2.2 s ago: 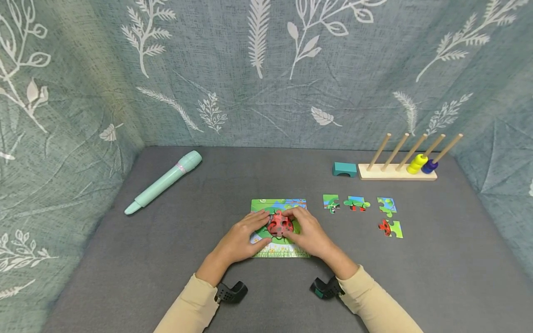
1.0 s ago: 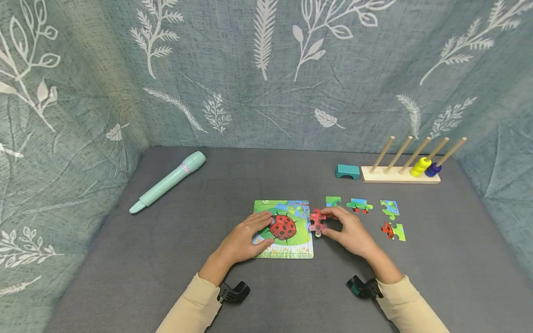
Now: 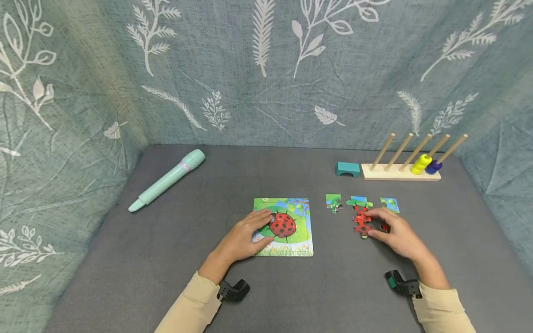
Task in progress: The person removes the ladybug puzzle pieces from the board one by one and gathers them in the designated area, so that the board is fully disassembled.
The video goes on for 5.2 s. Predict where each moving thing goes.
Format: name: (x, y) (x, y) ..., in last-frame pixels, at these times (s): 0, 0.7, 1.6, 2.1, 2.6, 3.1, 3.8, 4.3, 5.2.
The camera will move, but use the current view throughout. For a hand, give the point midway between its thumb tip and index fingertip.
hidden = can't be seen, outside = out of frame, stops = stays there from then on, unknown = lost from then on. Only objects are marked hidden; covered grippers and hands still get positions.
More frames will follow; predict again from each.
right hand: (351, 221) (354, 223) (351, 219) (332, 221) (295, 222) (265, 222) (258, 226) stops

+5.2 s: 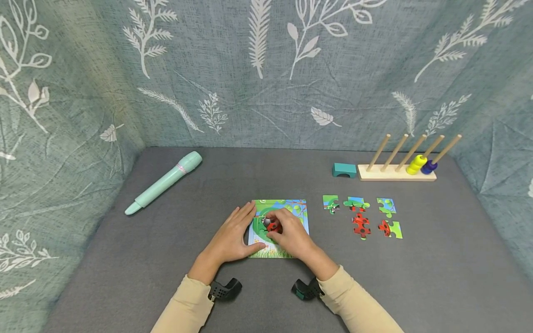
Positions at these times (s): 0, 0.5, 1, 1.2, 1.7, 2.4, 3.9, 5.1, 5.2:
green puzzle piece with ladybug head: (262, 224) (263, 222) (268, 218) (273, 216) (308, 217) (336, 222) stops
right hand: (256, 224) (257, 222) (262, 216) (267, 213) (299, 215) (327, 220) (298, 233) (289, 240) (289, 241)

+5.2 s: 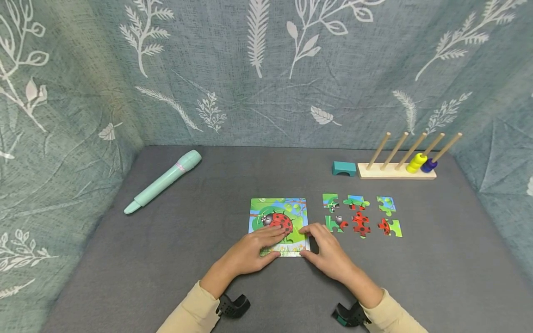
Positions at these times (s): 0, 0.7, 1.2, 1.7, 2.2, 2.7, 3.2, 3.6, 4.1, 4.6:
lime green and white corner puzzle piece: (300, 245) (303, 240) (340, 239) (380, 249) (397, 254) stops
right hand: (289, 241) (295, 237) (331, 238) (369, 248) (384, 253) (383, 252) (386, 248) (383, 245) (348, 241) (296, 240)

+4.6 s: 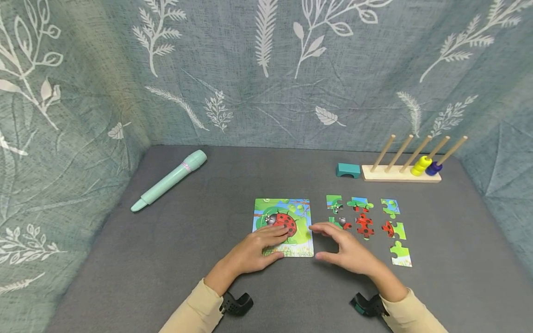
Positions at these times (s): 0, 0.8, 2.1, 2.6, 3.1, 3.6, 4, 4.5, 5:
green and white two-tab edge puzzle piece: (286, 249) (286, 249) (283, 240) (295, 235) (329, 240) (359, 247) (370, 249) stops
left hand: (277, 243) (265, 235) stops
right hand: (300, 239) (274, 239) (276, 236) (287, 231) (319, 237) (348, 243) (358, 246) stops

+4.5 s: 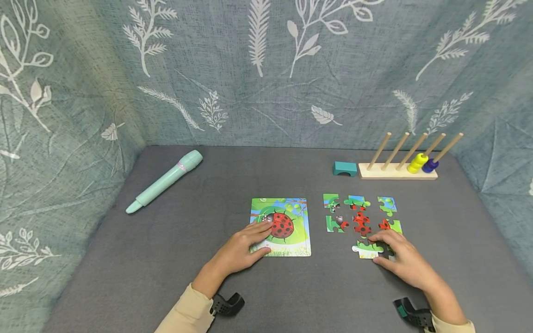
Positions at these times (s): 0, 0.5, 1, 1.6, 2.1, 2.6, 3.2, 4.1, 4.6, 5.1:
pale blue and green corner puzzle piece: hidden hidden hidden hidden (259, 244) (259, 244) (259, 244) (260, 242) (261, 240) (278, 233)
right hand: (355, 247) (354, 246) (353, 240) (325, 238) (287, 234) (261, 234) (258, 240) (253, 239) (256, 237) (269, 232)

